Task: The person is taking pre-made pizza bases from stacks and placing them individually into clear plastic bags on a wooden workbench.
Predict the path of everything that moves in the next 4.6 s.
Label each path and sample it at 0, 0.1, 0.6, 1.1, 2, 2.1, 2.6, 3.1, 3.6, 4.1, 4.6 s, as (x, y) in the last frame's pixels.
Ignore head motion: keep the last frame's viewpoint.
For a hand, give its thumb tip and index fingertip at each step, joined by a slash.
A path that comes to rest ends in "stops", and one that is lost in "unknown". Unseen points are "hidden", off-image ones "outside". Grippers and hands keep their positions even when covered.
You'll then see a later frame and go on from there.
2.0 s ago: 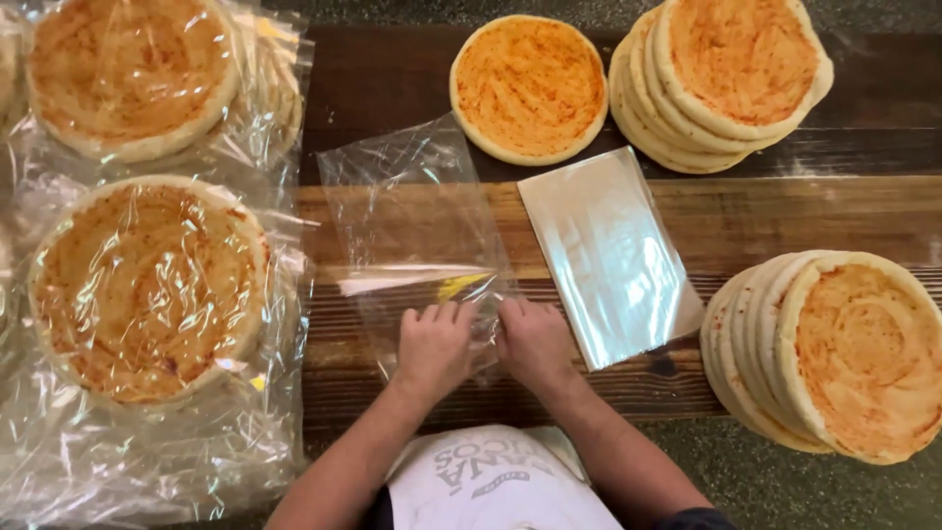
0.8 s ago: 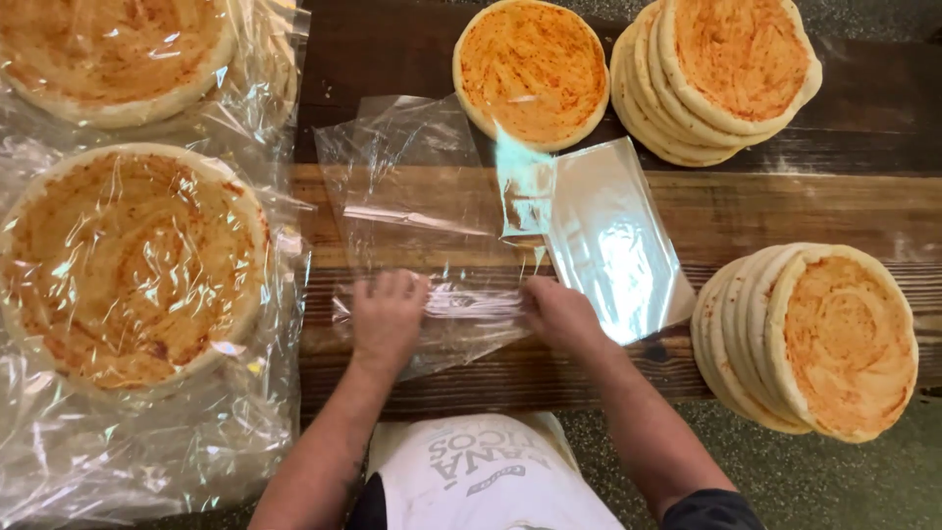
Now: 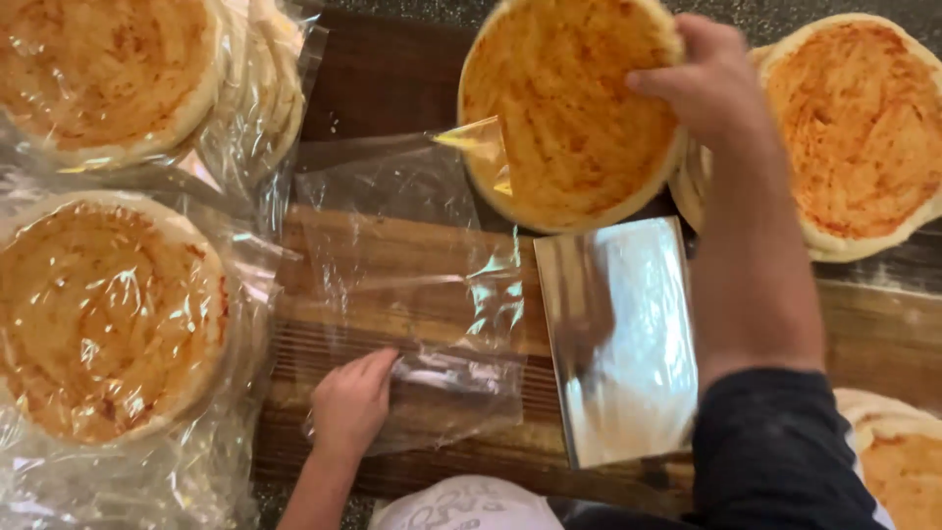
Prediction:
sauced pizza base: (570, 106) (618, 118) (502, 432) (460, 426) (319, 265) (163, 256) (125, 296) (86, 306) stops
clear plastic bag: (409, 272) (415, 264) (420, 229) (418, 235) (396, 202) (318, 222) (169, 313) (107, 334) (101, 340) stops
clear plastic bag: hidden hidden hidden hidden hidden hidden hidden hidden (611, 325) (607, 326) (534, 363)
left hand: (384, 367)/(394, 349) (390, 357)/(404, 336) (434, 323)/(448, 317) (354, 380)/(352, 373) outside outside (67, 475)/(7, 439) (147, 453)/(91, 419) (502, 377)/(505, 321) (528, 385)/(526, 331) (488, 372)/(488, 357)
right hand: (633, 88)/(641, 58) (693, 159)/(724, 100) (586, 472)/(598, 441) (533, 353)/(537, 346) (696, 257)/(687, 239) (650, 315)/(642, 299) (234, 314)/(246, 293) (541, 392)/(565, 370) (631, 415)/(675, 418) (650, 407)/(657, 413) (523, 465)/(528, 453)

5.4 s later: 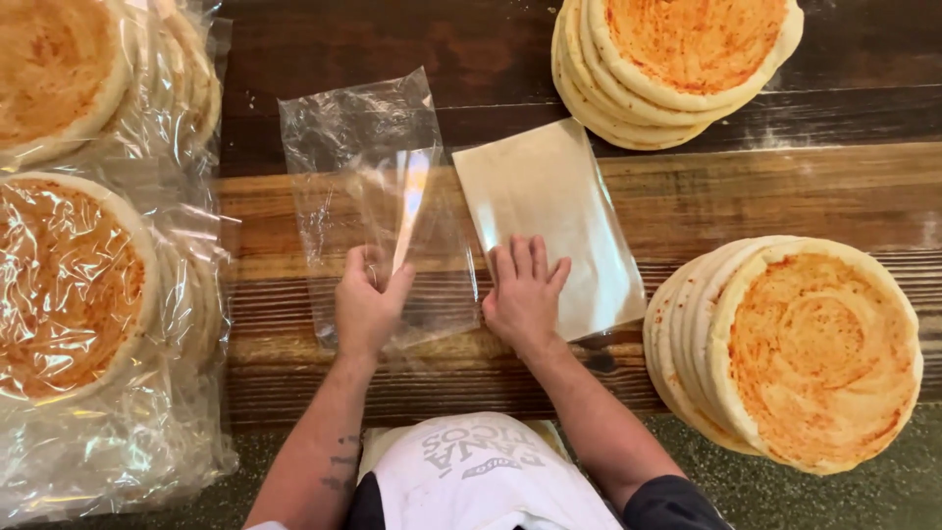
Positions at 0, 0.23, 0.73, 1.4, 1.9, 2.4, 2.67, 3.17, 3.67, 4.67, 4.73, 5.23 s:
sauced pizza base: (814, 353) (814, 353) (814, 353) (814, 353) (814, 353) (814, 353) (814, 353) (804, 352) (737, 374) (446, 330) (446, 335) (354, 77)
clear plastic bag: (405, 243) (395, 250) (403, 256) (405, 174) (408, 263) (375, 243) (419, 225) (363, 199) (386, 204) (430, 295) (435, 312) (366, 60)
left hand: (414, 271)/(389, 258) (359, 286)/(368, 283) (347, 274)/(350, 280) (507, 254)/(491, 245) (449, 251)/(440, 249) (378, 322)/(382, 315) (313, 298)/(311, 295) (394, 295)/(392, 283) (416, 274)/(419, 273) (358, 426)/(355, 426) (359, 446)/(360, 450) (47, 53)/(97, 94)
right hand: (494, 295)/(497, 249) (495, 286)/(491, 243) (494, 275)/(489, 236) (507, 228)/(512, 248) (440, 327)/(468, 261) (410, 325)/(394, 292) (510, 281)/(515, 284) (839, 311)/(920, 298) (814, 355)/(836, 294) (553, 392)/(562, 398) (553, 419)/(560, 425) outside

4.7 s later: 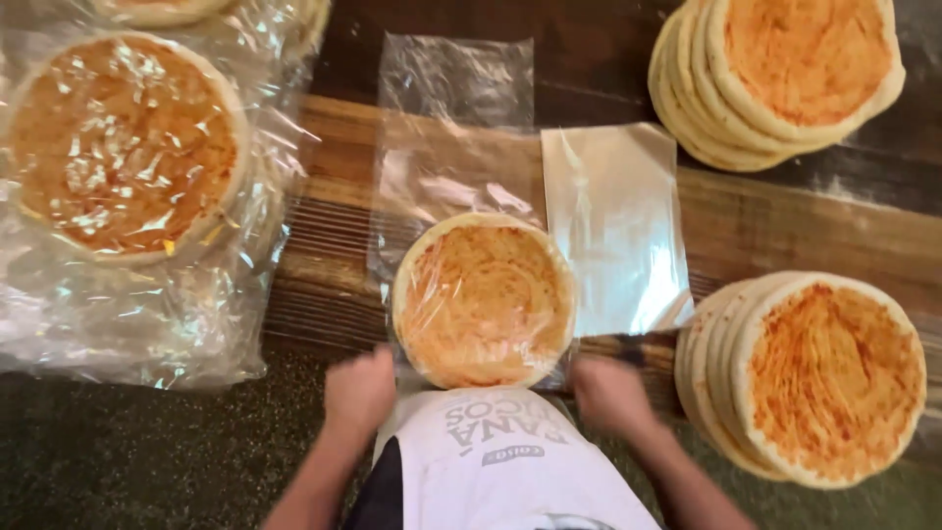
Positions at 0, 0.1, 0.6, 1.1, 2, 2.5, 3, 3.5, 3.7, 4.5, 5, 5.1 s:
sauced pizza base: (483, 302) (485, 305) (495, 28) (416, 25) stops
clear plastic bag: (474, 265) (479, 282) (491, 14) (399, 63) (411, 63) stops
clear plastic bag: hidden hidden hidden hidden (605, 229) (571, 219) (514, 213) (417, 128) outside (489, 254) (518, 208) (512, 213)
crinkled clear plastic bag: (453, 162) (453, 162) (453, 162) (453, 162) (474, 223) stops
left hand: (385, 371)/(380, 371) (386, 389)/(384, 393) outside (403, 204)/(395, 164) (498, 359)/(509, 311) (520, 276)/(512, 234) (474, 213)/(468, 219) (274, 9)/(317, 51) (635, 11)/(662, 3) (509, 208)/(504, 210) (491, 203)/(507, 199) (431, 195)/(443, 188)
right hand: (578, 382)/(585, 390) (579, 405)/(584, 413) outside (506, 212)/(511, 187) (618, 294)/(637, 282) (540, 284)/(534, 280) (528, 276)/(547, 233) (544, 259)/(578, 216) (624, 219)/(619, 193) (581, 265)/(579, 278) (597, 246)/(606, 250) (603, 261)/(618, 265)

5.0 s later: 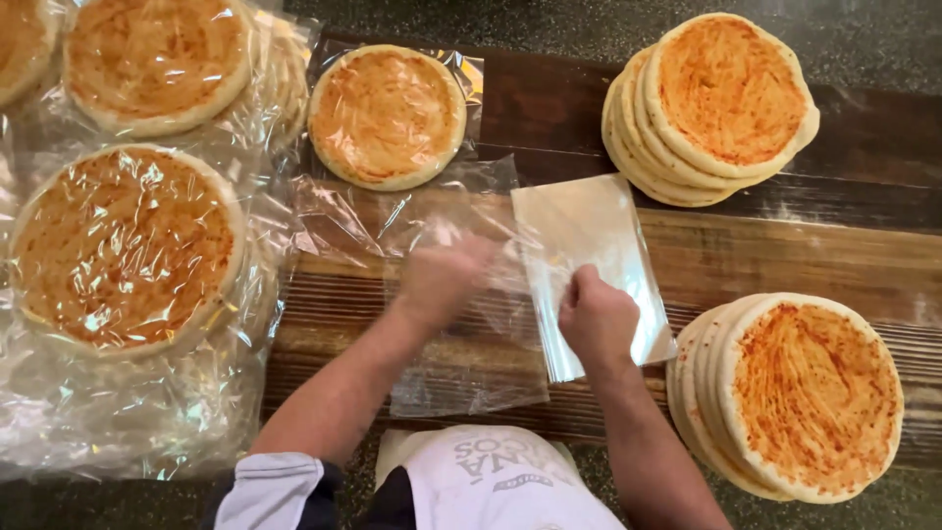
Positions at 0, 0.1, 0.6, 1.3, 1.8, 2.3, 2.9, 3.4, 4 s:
sauced pizza base: (812, 395) (812, 395) (812, 395) (737, 400) (502, 379) (513, 356) (445, 253) (368, 54) (378, 101)
clear plastic bag: (493, 265) (489, 269) (510, 255) (522, 239) (506, 238) (508, 326) (461, 216) (378, 97) (375, 134)
left hand: (468, 263)/(482, 259) (413, 262)/(423, 254) (449, 287)/(448, 289) (512, 281)/(516, 278) (465, 297)/(468, 296) (415, 427)/(411, 428) (324, 15)/(329, 67) (265, 172)/(257, 168) (432, 203)/(427, 161)
right hand: (570, 291)/(579, 294) (579, 303)/(593, 305) (589, 320)/(612, 297) (776, 354)/(779, 331) (583, 317)/(592, 313) (599, 430)/(601, 413) (704, 108)/(691, 107) (508, 206)/(498, 185) (610, 337)/(638, 344)

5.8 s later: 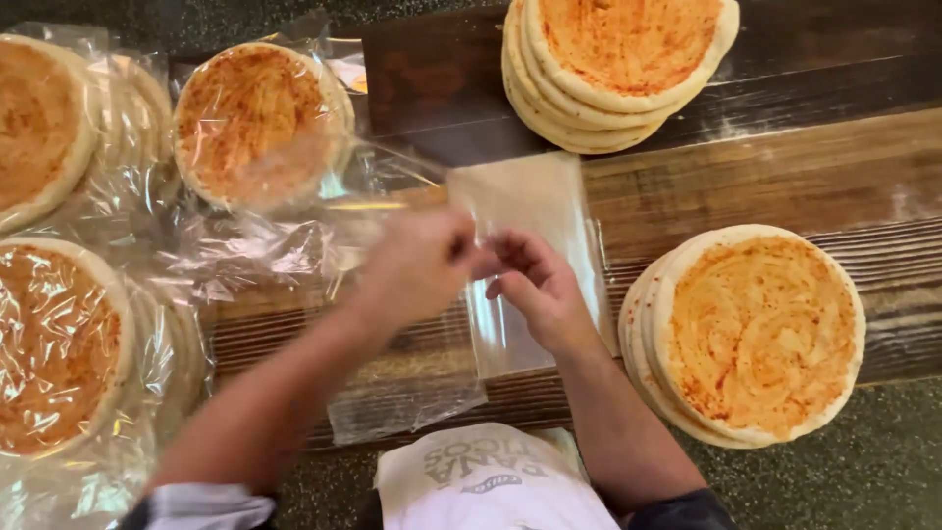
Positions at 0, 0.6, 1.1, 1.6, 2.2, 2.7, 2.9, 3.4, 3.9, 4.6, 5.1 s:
sauced pizza base: (758, 333) (758, 333) (758, 333) (740, 354) (463, 385) (463, 385) (457, 357) (328, 490) (94, 68) (252, 121) (248, 117)
clear plastic bag: (390, 199) (426, 288) (462, 242) (444, 234) (441, 219) (452, 249) (452, 319) (376, 498) (191, 47) (270, 152) (256, 151)
left hand: (473, 249)/(458, 255) (460, 320)/(448, 304) (406, 300)/(413, 302) (439, 294)/(437, 309) (415, 325)/(417, 317) (375, 366)/(375, 362) (373, 422)/(380, 414) (107, 450)/(142, 447) outside (301, 212)/(283, 171) (526, 312)/(504, 272)
right hand: (508, 266)/(498, 244) (484, 301)/(485, 292) (584, 320)/(587, 266) (796, 309)/(810, 282) (509, 299)/(533, 282) (554, 349)/(554, 345) (557, 427)/(554, 424) outside (315, 36)/(245, 31) (479, 324)/(493, 310) (539, 329)/(534, 325)

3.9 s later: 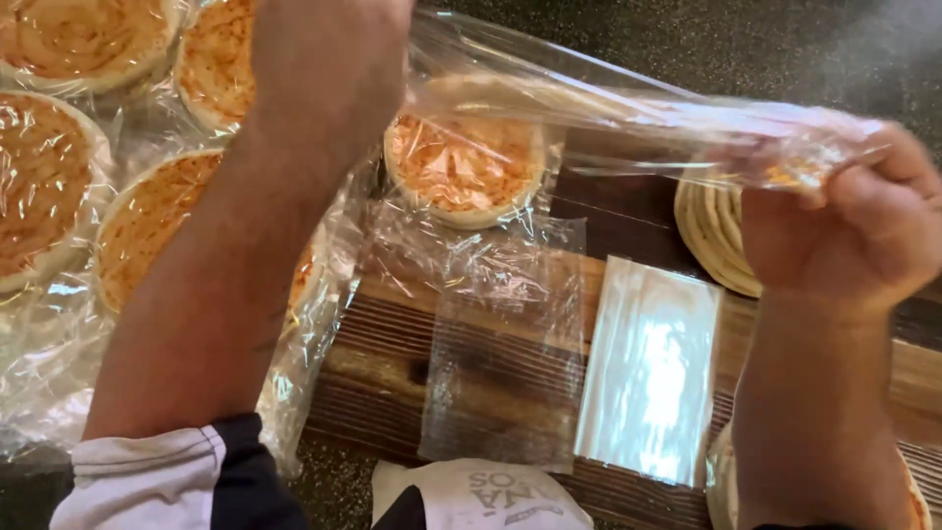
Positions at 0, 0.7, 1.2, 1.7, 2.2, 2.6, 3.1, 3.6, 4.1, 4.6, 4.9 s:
sauced pizza base: (545, 103) (470, 144) stops
clear plastic bag: (589, 110) (461, 172) (450, 166) stops
clear plastic bag: hidden hidden (650, 358) (643, 350) (586, 335) (548, 327) (508, 173) (627, 367) (609, 394) (621, 402) (635, 331)
left hand: (394, 39)/(392, 33) (471, 234)/(476, 195) (661, 412)/(634, 364) (554, 340)/(547, 332) (536, 323)/(527, 309) (517, 320)/(518, 319) (459, 105)/(469, 92) (625, 342)/(618, 348) (611, 329)/(608, 339) (644, 386)/(660, 367) (592, 195)/(576, 178)
right hand: (833, 191)/(801, 171) (594, 401)/(605, 393) (658, 431)/(656, 426) (640, 411)/(646, 403) (594, 401)/(599, 399) (561, 368)/(573, 347) (597, 360)/(615, 329) (671, 390)/(668, 413) (655, 404)/(653, 434) (689, 407)/(692, 419) (782, 350)/(768, 336)

